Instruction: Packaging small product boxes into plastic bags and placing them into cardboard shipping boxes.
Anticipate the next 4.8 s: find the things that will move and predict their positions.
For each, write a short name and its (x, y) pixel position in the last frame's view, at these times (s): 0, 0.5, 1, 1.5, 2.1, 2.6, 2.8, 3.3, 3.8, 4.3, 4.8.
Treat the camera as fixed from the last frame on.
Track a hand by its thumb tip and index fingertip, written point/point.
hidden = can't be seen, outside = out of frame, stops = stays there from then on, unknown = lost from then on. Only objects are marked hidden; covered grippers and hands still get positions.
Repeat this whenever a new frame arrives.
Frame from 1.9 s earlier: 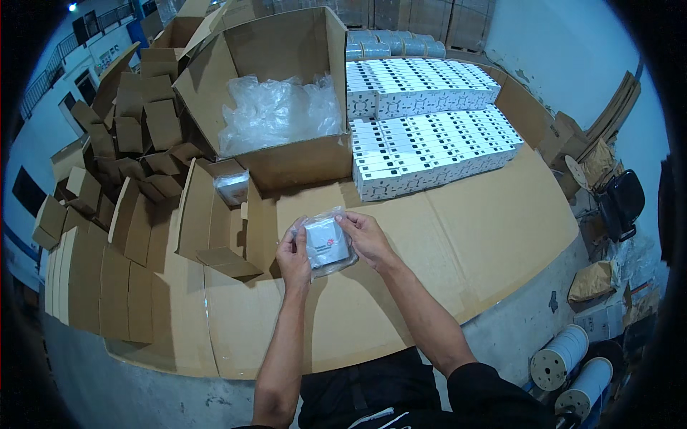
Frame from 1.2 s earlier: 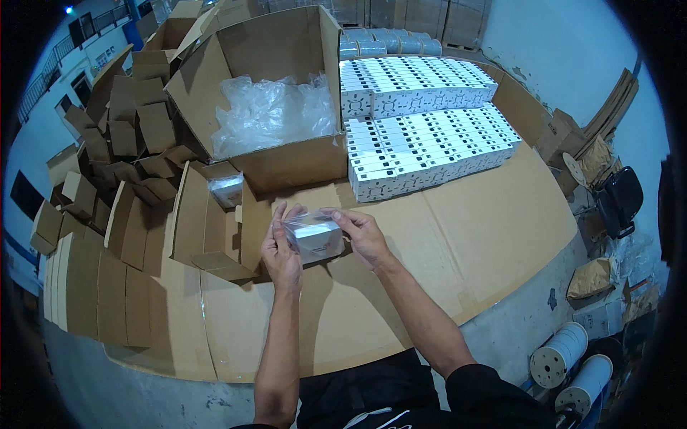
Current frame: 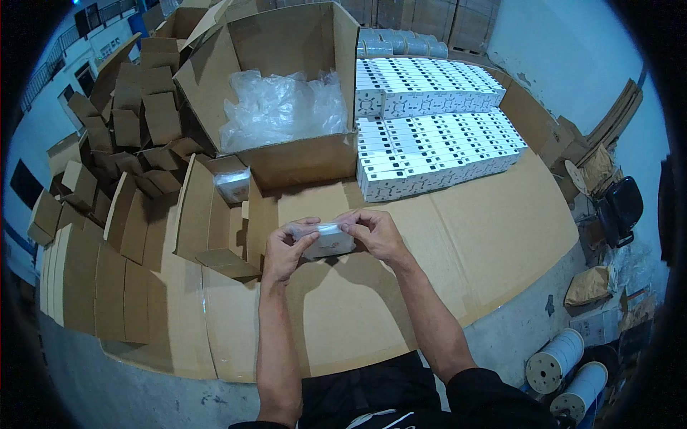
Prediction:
white product box in clear plastic bag: (327, 239) (327, 239) (326, 241) (332, 242) (332, 240) (311, 180) (259, 164) (229, 177) (232, 189) stops
left hand: (315, 233)/(314, 231) (311, 227)/(304, 227) (308, 227)/(301, 231) (332, 248)/(325, 229) (333, 242)/(325, 228) (347, 278)/(321, 250) (343, 276)/(320, 250) (342, 274)/(319, 248) stops
right hand: (342, 228)/(338, 226) (341, 228)/(351, 226) (342, 238)/(337, 227) (343, 239)/(336, 225) (347, 236)/(341, 221) (336, 182)/(332, 170) (292, 167)/(289, 154) (255, 171)/(251, 162) (251, 184)/(245, 176) (251, 184)/(249, 182) (281, 207)/(261, 179)

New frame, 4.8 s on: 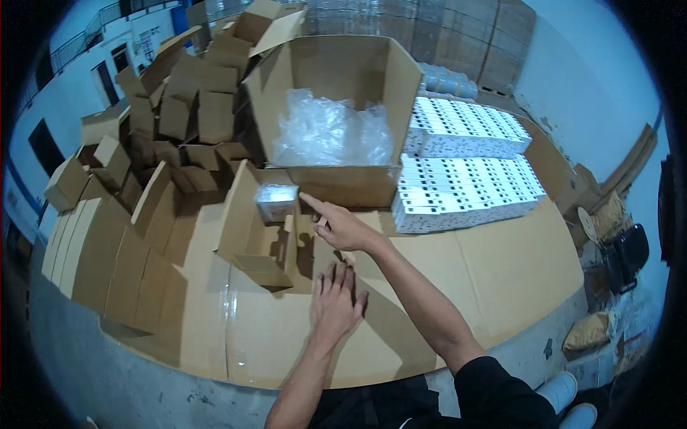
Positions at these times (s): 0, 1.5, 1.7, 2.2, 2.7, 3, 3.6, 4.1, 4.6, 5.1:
white product box with red logo: hidden (447, 149) (448, 148) (425, 184) (367, 221) (359, 223) (360, 233) stops
clear plastic bag: hidden hidden hidden hidden hidden hidden hidden hidden (356, 127) (345, 107)
left hand: (364, 294)/(350, 267) (353, 295)/(344, 268) (353, 295)/(344, 268) (352, 288)/(345, 266) (328, 229)/(343, 227) (342, 236)/(338, 226) (343, 248)/(338, 231) (339, 224)/(332, 211) (363, 114)/(353, 106) (350, 88)/(345, 90)
right hand: (320, 226)/(305, 197) (449, 152)/(443, 142) (452, 156)/(449, 144) (426, 196)/(426, 179) (372, 238)/(376, 224) (370, 244)/(373, 234) (374, 247)/(384, 236) (387, 265)/(396, 243) (386, 267)/(391, 250) (385, 268)/(390, 251)

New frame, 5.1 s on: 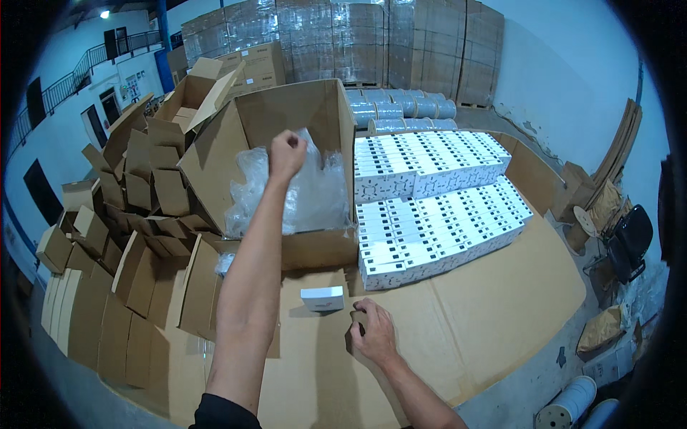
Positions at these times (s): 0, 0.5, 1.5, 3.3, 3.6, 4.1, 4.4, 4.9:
white product box with red logo: (322, 298) (322, 298) (322, 298) (322, 298) (322, 298) (326, 293) (334, 290) (336, 280)
clear plastic bag: (304, 161) (324, 281) (327, 342) (330, 336) (331, 324) (326, 327) stops
left hand: (306, 140)/(302, 143) (282, 293)/(285, 292) (298, 320)/(304, 324) (349, 357)/(337, 327) (340, 351)/(327, 321) (334, 352)/(321, 323) (332, 353)/(319, 322) (329, 351)/(316, 319)
right hand: (358, 324)/(362, 306) (340, 326)/(374, 304) (338, 338)/(342, 340) (339, 341)/(330, 332) (361, 285)/(353, 270) (347, 296)/(344, 274) (351, 294)/(353, 276) (363, 290)/(369, 282)

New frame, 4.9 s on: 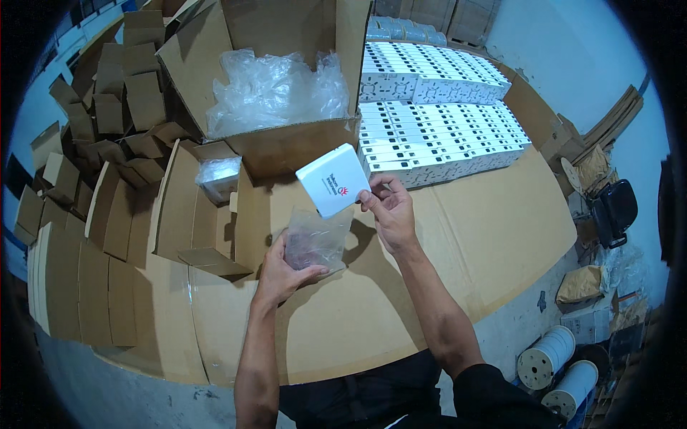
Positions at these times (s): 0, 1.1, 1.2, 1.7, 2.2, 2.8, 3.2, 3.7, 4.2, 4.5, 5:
white product box with red logo: (334, 180) (336, 195) (330, 202) (323, 220) (309, 227) (319, 234) (312, 221) (314, 226) (319, 232) stops
clear plastic bag: (317, 240) (315, 240) (314, 242) (320, 246) (318, 243) (318, 232) (311, 216) (311, 221) (317, 228) stops
left hand: (328, 268)/(309, 232) (326, 267)/(307, 235) (326, 267)/(308, 234) (317, 250)/(310, 235) (296, 230)/(297, 225) (284, 214)/(291, 198) (278, 214)/(284, 198) (282, 213)/(281, 194) (307, 226)/(306, 220) (301, 221)/(297, 222) (298, 217)/(289, 226)
right hand: (363, 193)/(370, 184) (365, 197)/(370, 187) (362, 198)/(367, 189) (348, 210)/(353, 199) (333, 215)/(331, 207) (343, 202)/(330, 198) (339, 204)/(329, 190) (323, 234)/(325, 192) (334, 224)/(328, 218) (333, 219)/(337, 221) (340, 211)/(340, 201)

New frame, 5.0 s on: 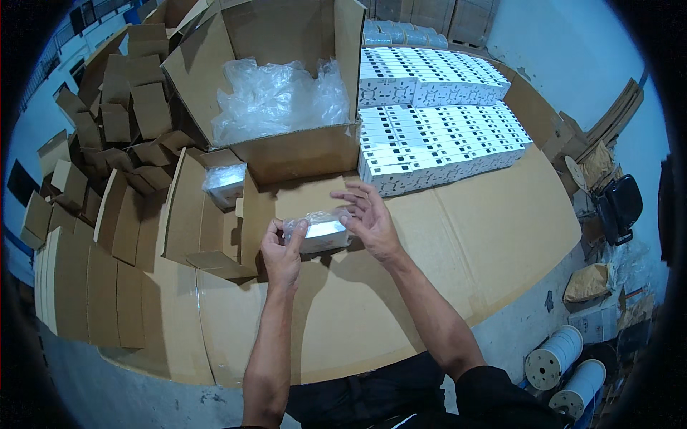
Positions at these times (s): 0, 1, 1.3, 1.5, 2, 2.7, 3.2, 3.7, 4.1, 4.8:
white product box with red logo: (323, 235) (327, 233) (323, 231) (323, 232) (328, 223) (241, 156) (229, 179) (225, 181) (229, 191) (227, 196)
clear plastic bag: (321, 232) (327, 233) (323, 231) (323, 232) (326, 223) (239, 157) (227, 179) (224, 181) (228, 190) (225, 195)
left hand: (302, 221)/(294, 230) (318, 240)/(316, 224) (316, 238)/(308, 219) (317, 236)/(306, 216) (322, 248)/(300, 221) (332, 290)/(311, 260) stops
right hand: (343, 214)/(343, 205) (335, 230)/(330, 217) (340, 231)/(335, 211) (341, 231)/(336, 209) (350, 222)/(345, 209) (279, 156)/(276, 143) (260, 174)/(257, 164) (255, 171)/(249, 162) (251, 179)/(248, 172) (246, 192)/(246, 188)

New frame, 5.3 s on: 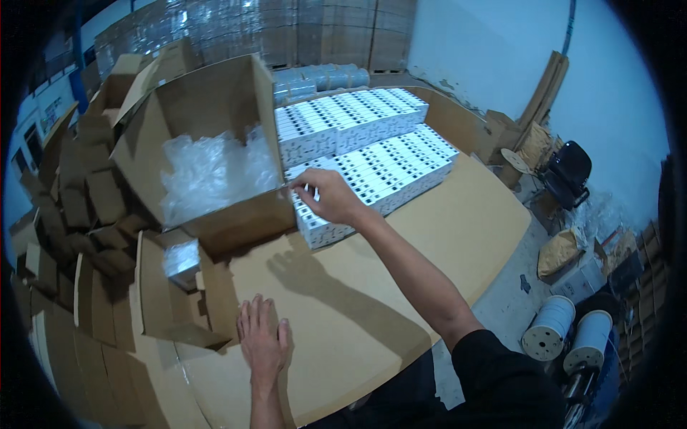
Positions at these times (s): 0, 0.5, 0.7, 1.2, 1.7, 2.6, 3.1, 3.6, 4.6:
white product box with red logo: hidden (355, 130) (355, 131) (349, 143) (283, 255) (271, 267) stops
left hand: (283, 324)/(269, 303) (265, 295)/(256, 280) (264, 295)/(256, 280) (265, 294)/(256, 279) (257, 274)/(263, 264) (261, 284)/(249, 262) (262, 281)/(250, 264) (241, 188)/(236, 184) (172, 129)/(171, 126)
right hand: (300, 191)/(295, 186) (356, 140)/(350, 123) (357, 138)/(352, 126) (360, 149)/(352, 137) (302, 257)/(289, 240) (291, 271)/(291, 255) (298, 276)/(293, 255) (314, 275)/(308, 259) (311, 280)/(306, 266)

